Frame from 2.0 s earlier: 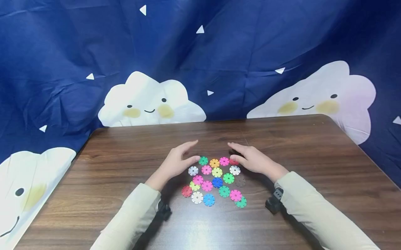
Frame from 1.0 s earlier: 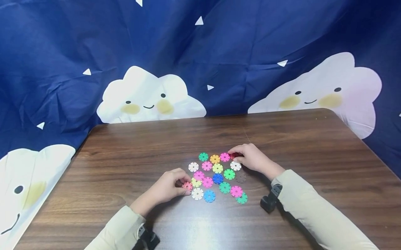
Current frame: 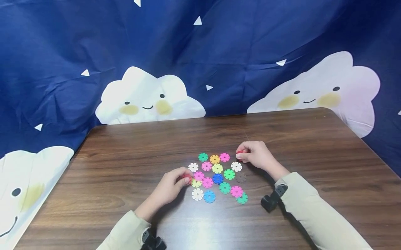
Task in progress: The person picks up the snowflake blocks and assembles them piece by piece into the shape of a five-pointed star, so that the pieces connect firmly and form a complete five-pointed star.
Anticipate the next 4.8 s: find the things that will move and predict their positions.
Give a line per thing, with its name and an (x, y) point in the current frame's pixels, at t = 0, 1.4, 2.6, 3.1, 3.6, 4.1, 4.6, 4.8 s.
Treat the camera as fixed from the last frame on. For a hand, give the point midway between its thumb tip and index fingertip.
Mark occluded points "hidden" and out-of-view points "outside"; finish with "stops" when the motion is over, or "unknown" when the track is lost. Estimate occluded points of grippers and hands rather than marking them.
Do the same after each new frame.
red snowflake block: (189, 179) (211, 168) (206, 166) (206, 172) (207, 173) (209, 170) stops
red snowflake block: (241, 151) (219, 164) (211, 160) (212, 165) (213, 167) (214, 164) (213, 161) (214, 160)
left hand: (196, 179) (215, 161) (209, 161) (209, 166) (209, 169) (211, 167) (212, 165) (214, 164)
right hand: (242, 155) (224, 163) (230, 158) (237, 166) (236, 166) (236, 165) (239, 160) (236, 159)

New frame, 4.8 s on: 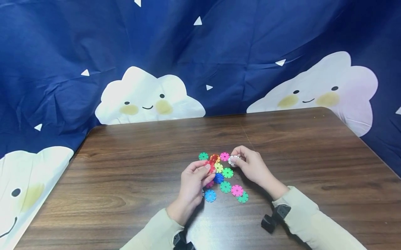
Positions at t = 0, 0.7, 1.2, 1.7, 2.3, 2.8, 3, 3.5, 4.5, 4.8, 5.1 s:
red snowflake block: (212, 167) (216, 169) (216, 172) (217, 173) (217, 164) (255, 142) (265, 140) (273, 142) stops
red snowflake block: (215, 159) (219, 159) (219, 163) (219, 163) (222, 157) (262, 137) (272, 135) (279, 138) stops
white snowflake block: (234, 160) (223, 164) (222, 168) (221, 168) (223, 162) (263, 142) (273, 140) (281, 142) stops
left hand: (214, 164) (219, 164) (218, 169) (218, 168) (218, 163) (205, 179) (202, 185) (199, 180) (205, 175) stops
right hand: (236, 158) (228, 165) (227, 168) (225, 168) (231, 160) (268, 141) (278, 139) (285, 141) (239, 176) stops

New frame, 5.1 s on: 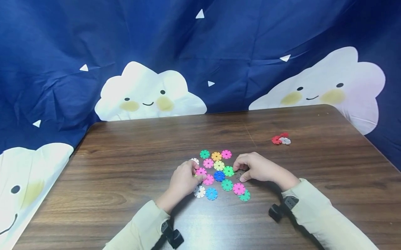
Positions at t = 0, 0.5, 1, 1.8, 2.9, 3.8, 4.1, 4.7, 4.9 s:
pink snowflake block: (201, 172) (203, 171) (203, 167) (212, 167) (217, 174) (209, 172) stops
brown snowflake block: (240, 174) (239, 175) (239, 168) (224, 163) (221, 167) (215, 165) stops
left hand: (206, 174) (210, 171) (210, 165) (218, 162) (221, 168) (212, 167) stops
right hand: (242, 176) (242, 178) (237, 170) (228, 163) (226, 168) (232, 167) (231, 171) (229, 171) (232, 174)

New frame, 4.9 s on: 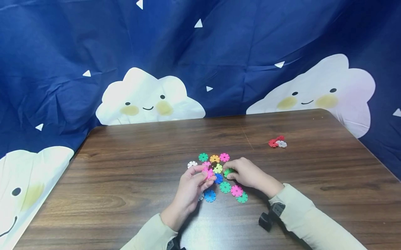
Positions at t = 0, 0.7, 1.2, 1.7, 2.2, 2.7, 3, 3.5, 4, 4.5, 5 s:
pink snowflake block: (210, 174) (209, 172) (211, 172) (214, 173) (214, 174) (213, 176) (214, 176) (224, 166) (253, 153) (276, 154) (277, 154)
brown snowflake block: (214, 166) (214, 164) (216, 164) (217, 163) (216, 164) (216, 167) (216, 166) (230, 158) (261, 147) (282, 147) (284, 148)
light green snowflake block: (228, 173) (228, 167) (222, 169) (221, 169) (221, 169) (221, 170) (220, 171) (233, 162) (263, 152) (285, 152) (285, 151)
left hand: (212, 171) (213, 170) (215, 170) (217, 171) (217, 173) (217, 175) (217, 174) (213, 175) (206, 187) (205, 190) (204, 190)
right hand: (230, 176) (230, 170) (225, 170) (224, 169) (225, 170) (224, 174) (224, 173) (235, 163) (266, 154) (288, 153) (290, 152)

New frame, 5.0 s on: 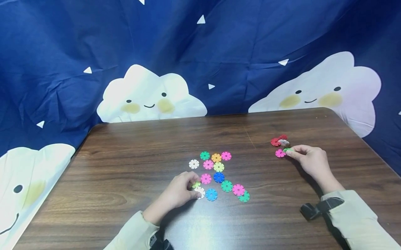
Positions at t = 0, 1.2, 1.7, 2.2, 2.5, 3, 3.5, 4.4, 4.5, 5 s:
white snowflake block: (200, 193) (199, 191) (200, 192) (200, 193) (201, 194) (207, 177) (212, 173) (215, 177) (214, 175) (208, 175)
pink snowflake block: (238, 190) (238, 188) (236, 187) (236, 184) (235, 175) (225, 172) (223, 170) (222, 172) (221, 170) (214, 167)
left hand: (205, 189) (207, 191) (206, 194) (207, 194) (208, 195) (213, 175) (217, 169) (219, 172) (218, 171) (211, 169)
right hand: (293, 151) (246, 186) (240, 190) (239, 184) (238, 175) (229, 171) (228, 170) (226, 173) (225, 171) (235, 175)

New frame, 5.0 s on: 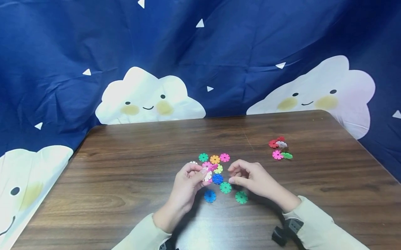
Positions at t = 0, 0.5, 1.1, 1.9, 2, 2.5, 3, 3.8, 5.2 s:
white snowflake block: (207, 176) (204, 175) (206, 177) (210, 180) (211, 180) (215, 181) (215, 181) (216, 184) (269, 166)
pink snowflake block: (212, 168) (209, 167) (210, 170) (214, 171) (215, 172) (218, 172) (219, 172) (219, 175) (276, 160)
green snowflake block: (241, 197) (240, 196) (240, 194) (233, 183) (230, 181) (225, 179) (225, 179) (222, 181) (278, 164)
left hand: (209, 171) (209, 171) (212, 174) (215, 176) (215, 177) (219, 177) (219, 177) (219, 180) (193, 176)
right hand: (234, 176) (240, 193) (241, 196) (237, 182) (233, 180) (230, 177) (230, 178) (226, 182) (281, 167)

